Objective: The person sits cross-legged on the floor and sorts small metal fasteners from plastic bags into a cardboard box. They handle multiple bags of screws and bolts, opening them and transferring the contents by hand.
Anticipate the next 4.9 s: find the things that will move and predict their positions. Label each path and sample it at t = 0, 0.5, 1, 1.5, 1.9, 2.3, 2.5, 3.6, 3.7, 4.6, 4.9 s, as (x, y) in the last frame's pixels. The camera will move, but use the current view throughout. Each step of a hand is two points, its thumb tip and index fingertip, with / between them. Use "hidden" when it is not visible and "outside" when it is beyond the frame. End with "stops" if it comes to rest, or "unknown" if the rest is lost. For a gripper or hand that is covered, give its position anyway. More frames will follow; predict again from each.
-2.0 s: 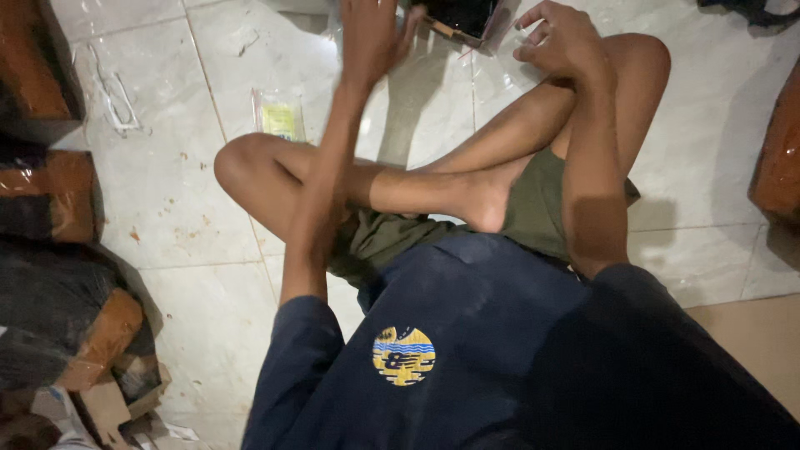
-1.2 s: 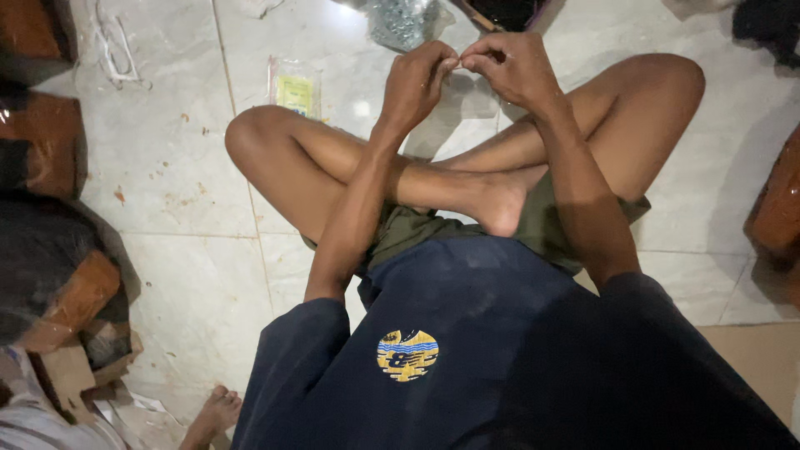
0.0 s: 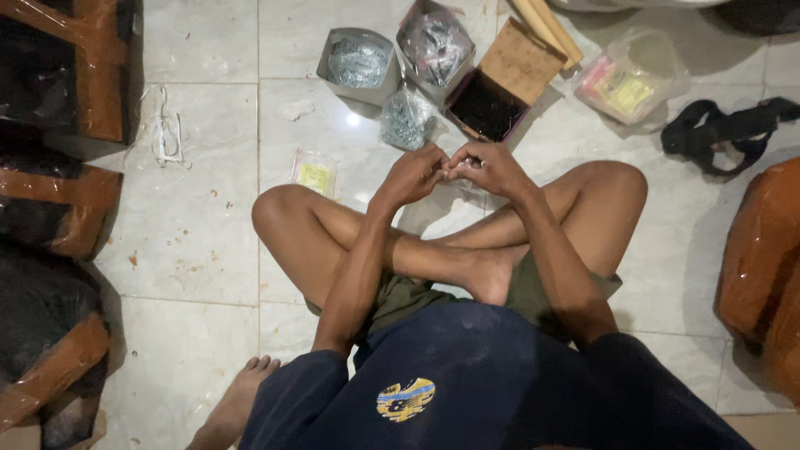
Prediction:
small clear zip bag: (460, 190) (458, 192) (459, 183) (451, 181) (450, 175) (451, 181) (452, 178) (442, 171) (447, 162) stops
left hand: (448, 175)/(444, 170) (443, 177)/(442, 171) (450, 170)/(447, 168) (432, 177)/(447, 166) (438, 191)/(452, 132) (447, 176)/(450, 161) (447, 172)/(453, 161) (439, 167)/(445, 153) (439, 166)/(444, 153) (442, 158)/(448, 145) (445, 161)/(449, 146)
right hand: (448, 174)/(448, 163) (448, 181)/(453, 174) (453, 168)/(458, 163) (452, 181)/(455, 168) (453, 175)/(455, 169) (465, 183)/(450, 173) (464, 179)/(456, 168) unknown

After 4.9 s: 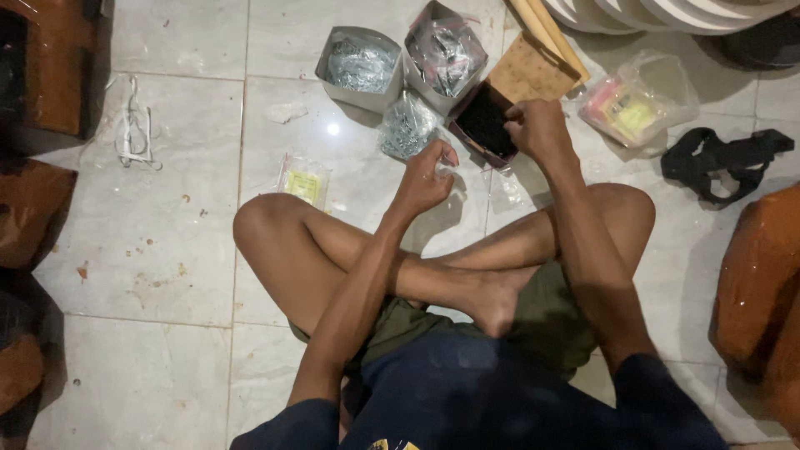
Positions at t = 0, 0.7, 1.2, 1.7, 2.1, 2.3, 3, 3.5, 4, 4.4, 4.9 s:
small clear zip bag: (450, 179) (452, 176) (445, 159) (449, 178) (442, 173) (443, 173) (440, 163) (450, 177) (463, 165) (460, 172) (481, 150)
pinch of silver screws: hidden hidden hidden hidden hidden (422, 121) (441, 145) hidden hidden hidden (454, 165)
left hand: (448, 176)/(453, 160) (453, 173)/(452, 156) (452, 169)/(453, 156) (455, 183)/(445, 184) (449, 178)/(446, 173) (448, 177)/(448, 164) (446, 172)/(445, 158) (455, 176)/(446, 158) (457, 154)/(455, 152) (460, 157)/(458, 153) (463, 165)/(463, 158)
right hand: (509, 121)/(504, 113) (454, 154)/(446, 141) (435, 138)/(429, 128) (413, 134)/(421, 130) (410, 126)/(413, 122) (413, 125)/(416, 120) (448, 149)/(443, 148) (459, 175)/(456, 166) (471, 152)/(483, 118) (463, 162)/(465, 159) (495, 132)/(492, 134)

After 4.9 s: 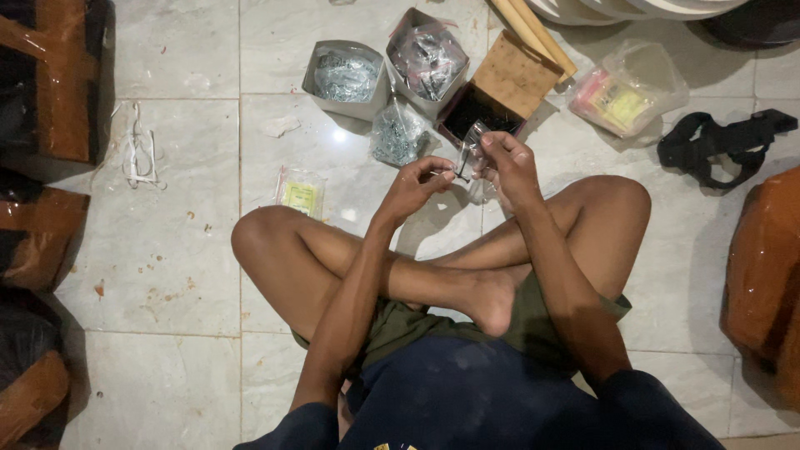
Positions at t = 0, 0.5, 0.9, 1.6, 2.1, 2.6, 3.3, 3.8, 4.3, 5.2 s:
small clear zip bag: (471, 156) (466, 147) (464, 149) (463, 157) (447, 190) (442, 197) (406, 190) (407, 179) (408, 182) (414, 175)
left hand: (453, 173)/(454, 166) (443, 162)/(444, 159) (442, 164)/(442, 159) (426, 159)/(429, 170) (443, 169)/(455, 165) (434, 181)/(438, 181) (404, 184)/(409, 182) (401, 167)/(400, 172) (397, 172)/(399, 176) (402, 169)/(412, 159)
right hand: (484, 137)/(482, 140) (488, 135)/(486, 139) (487, 137)/(485, 136) (488, 136)/(485, 145) (443, 179)/(453, 174) (445, 184)/(450, 179) (405, 144)/(414, 140) (411, 141)/(415, 140) (408, 143)/(414, 143) (412, 163)/(416, 156)

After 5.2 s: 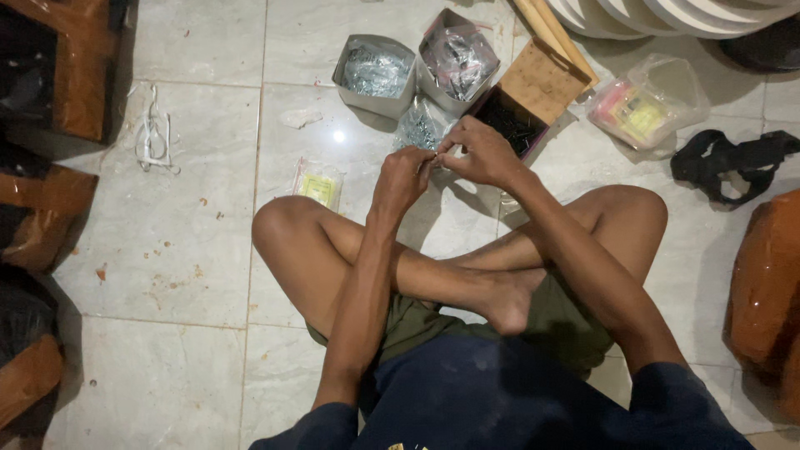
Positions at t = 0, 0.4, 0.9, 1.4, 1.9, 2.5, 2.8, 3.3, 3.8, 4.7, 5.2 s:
small clear zip bag: (439, 172) (444, 175) (449, 180) (446, 175) (450, 177) (461, 179) (459, 188) (462, 190) (460, 92) hidden hidden
small clear zip bag: hidden hidden hidden hidden hidden hidden hidden hidden (517, 193) (527, 186) (478, 218)
left hand: (427, 165)/(438, 156) (435, 166)/(444, 164) (444, 171)/(448, 160) (436, 168)/(443, 157) (444, 166)/(446, 164) (452, 172)/(455, 161) (452, 180)/(453, 158) (454, 176)/(458, 159) (421, 145)/(415, 126) (438, 160)/(443, 152) (473, 184)/(469, 180)
right hand: (439, 159)/(442, 153) (448, 165)/(447, 160) (448, 164)/(450, 160) (447, 158)/(446, 159) (460, 169)/(455, 156) (473, 170)/(473, 169) (463, 177)/(465, 175) (464, 179)/(466, 177) (464, 85)/(474, 82) (520, 186)/(524, 183) (483, 205)/(482, 194)

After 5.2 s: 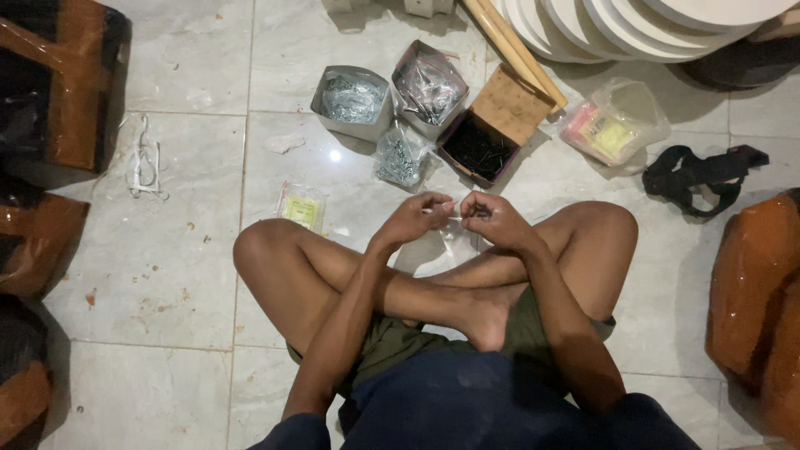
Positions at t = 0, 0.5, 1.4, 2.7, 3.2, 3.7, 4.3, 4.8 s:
small clear zip bag: (455, 238) (445, 218) (453, 231) (454, 235) (446, 217) (442, 210) stops
left hand: (450, 204)/(448, 200) (447, 211)/(446, 193) (455, 224)/(457, 205) (444, 229)/(443, 221) (436, 207)/(438, 205) (434, 198)/(431, 197) stops
right hand: (462, 224)/(461, 213) (450, 210)/(449, 204) (449, 218)/(457, 214) (452, 230)/(459, 225) (474, 169)/(480, 155) (486, 165)/(491, 159) (489, 167)/(487, 163) (492, 161)/(487, 154)

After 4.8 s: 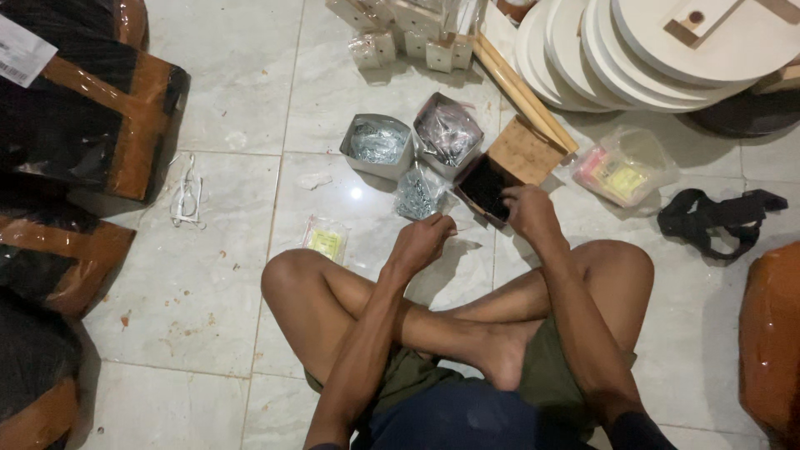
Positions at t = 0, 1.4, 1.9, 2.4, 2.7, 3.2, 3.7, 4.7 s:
black hex key: hidden hidden (476, 206) (469, 221) (466, 221) hidden hidden hidden
right hand: (507, 199)/(502, 193) (497, 215)/(500, 213) (486, 209)/(487, 202) (476, 221)/(476, 215) (463, 217)/(460, 207) (449, 197)/(446, 194) (423, 197)/(431, 192) (444, 202)/(447, 199)

